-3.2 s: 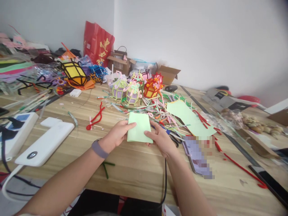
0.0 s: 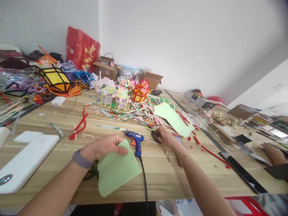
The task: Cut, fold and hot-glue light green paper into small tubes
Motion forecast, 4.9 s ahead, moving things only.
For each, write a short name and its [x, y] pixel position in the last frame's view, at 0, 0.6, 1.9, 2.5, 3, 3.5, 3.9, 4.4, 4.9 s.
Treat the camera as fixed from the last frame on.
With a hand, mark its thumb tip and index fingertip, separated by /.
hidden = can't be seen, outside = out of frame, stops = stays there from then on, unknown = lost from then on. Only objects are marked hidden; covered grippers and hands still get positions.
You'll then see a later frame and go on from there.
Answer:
small light green paper sheet: [118, 169] [123, 150] [126, 147] [124, 144] [124, 144] stops
black scissors: [156, 135] [154, 126] [157, 136] [151, 143] [151, 144] [152, 146] [152, 145] [151, 145] [152, 147]
left hand: [130, 153]/[126, 155] [129, 134]/[128, 137] [132, 135]/[128, 140] [128, 133]/[124, 138] [129, 135]/[124, 140] [129, 135]/[124, 140] [129, 135]/[124, 141] [129, 135]/[123, 142] [131, 137]/[125, 144]
right hand: [159, 136]/[157, 133] [155, 127]/[151, 127] [145, 136]/[148, 133] [141, 154]/[143, 143] [140, 156]/[143, 149] [142, 157]/[144, 152] [141, 156]/[144, 151] [144, 154]/[143, 150] [142, 161]/[143, 149]

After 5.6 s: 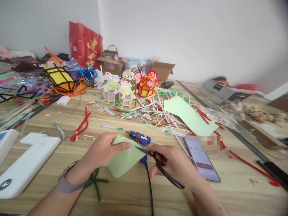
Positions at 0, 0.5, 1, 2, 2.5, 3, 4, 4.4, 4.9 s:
small light green paper sheet: [125, 157] [125, 157] [128, 162] [127, 162] [129, 170] [129, 171] [129, 171] [128, 172] [128, 173]
black scissors: [158, 160] [158, 159] [157, 162] [157, 159] [155, 164] stops
left hand: [132, 144]/[125, 150] [132, 144]/[125, 150] [136, 150]/[129, 156] [136, 150]/[129, 155] [141, 157]/[137, 161] [142, 157]/[138, 161] [138, 149]/[134, 158] [139, 150]/[134, 160] [139, 151]/[136, 159]
right hand: [143, 174]/[149, 159] [146, 171]/[150, 161] [142, 178]/[147, 157] [145, 178]/[147, 157] [143, 178]/[145, 160] [142, 179]/[145, 162] [143, 178]/[142, 156] [143, 179]/[141, 155] [139, 179]/[144, 161]

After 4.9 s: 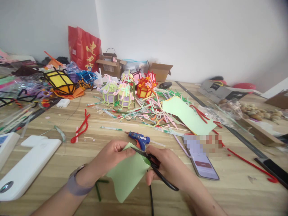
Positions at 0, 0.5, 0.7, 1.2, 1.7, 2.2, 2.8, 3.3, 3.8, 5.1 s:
small light green paper sheet: [127, 172] [128, 173] [127, 174] [128, 176] [128, 177] [128, 179] [128, 166] [125, 151] [127, 153] [133, 161]
black scissors: [153, 163] [153, 162] [152, 161] [152, 163] [151, 164] [152, 164] [161, 132] [161, 136] [160, 148] [160, 148]
left hand: [138, 150]/[135, 159] [139, 150]/[135, 161] [138, 150]/[135, 159] [141, 154]/[136, 162] [142, 155]/[139, 163] [142, 156]/[136, 164] [132, 141]/[131, 146] [125, 132]/[129, 135] [127, 137]/[131, 139] [128, 135]/[129, 140]
right hand: [139, 178]/[143, 161] [141, 177]/[143, 161] [141, 180]/[142, 159] [138, 180]/[143, 161] [137, 182]/[140, 161] [136, 184]/[144, 164] [162, 134]/[161, 126] [144, 135]/[142, 131] [131, 135]/[133, 136] [136, 135]/[139, 141]

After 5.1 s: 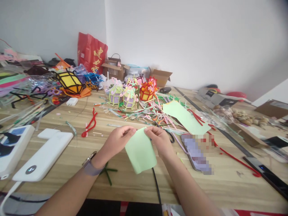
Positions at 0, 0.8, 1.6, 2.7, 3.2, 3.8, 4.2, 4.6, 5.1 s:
small light green paper sheet: [140, 151] [140, 137] [141, 134] [141, 130] [141, 128] [142, 129] [140, 134] [141, 138] [141, 142]
left hand: [137, 129]/[137, 135] [135, 130]/[137, 131] [136, 132]/[140, 129] [129, 125]/[129, 123] [131, 129]/[132, 122] [129, 127]/[132, 124] [133, 131]/[138, 130] [138, 134]/[142, 134] [138, 134]/[139, 136]
right hand: [144, 129]/[145, 135] [148, 130]/[147, 128] [147, 132]/[148, 130] [153, 129]/[150, 127] [153, 129]/[150, 126] [153, 128]/[151, 125] [146, 134]/[143, 132] [145, 134]/[142, 136] [145, 135]/[143, 138]

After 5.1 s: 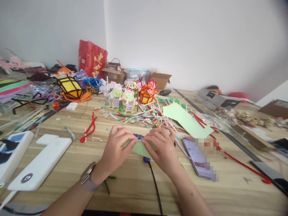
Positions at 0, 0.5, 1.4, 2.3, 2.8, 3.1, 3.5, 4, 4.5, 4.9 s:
small light green paper sheet: [140, 148] [140, 145] [143, 143] [121, 131] [127, 155] [126, 156] [129, 156] [130, 155] [131, 153] [127, 153]
blue hot glue gun: [144, 145] [144, 145] [144, 145] [152, 137] stops
left hand: [136, 139]/[138, 141] [133, 135]/[131, 139] [136, 137]/[135, 133] [116, 127]/[115, 131] [121, 147]/[121, 149] [120, 149]/[125, 144] [121, 149]/[125, 147] [127, 168]/[126, 152] [128, 168]/[140, 162] [132, 178]/[135, 172]
right hand: [144, 140]/[142, 143] [153, 134]/[153, 138] [155, 130]/[155, 134] [156, 146]/[155, 145] [135, 147]/[134, 143] [121, 162]/[121, 152] [128, 186]/[128, 170] [136, 171]/[134, 163] [143, 155]/[139, 151] [145, 155]/[139, 151]

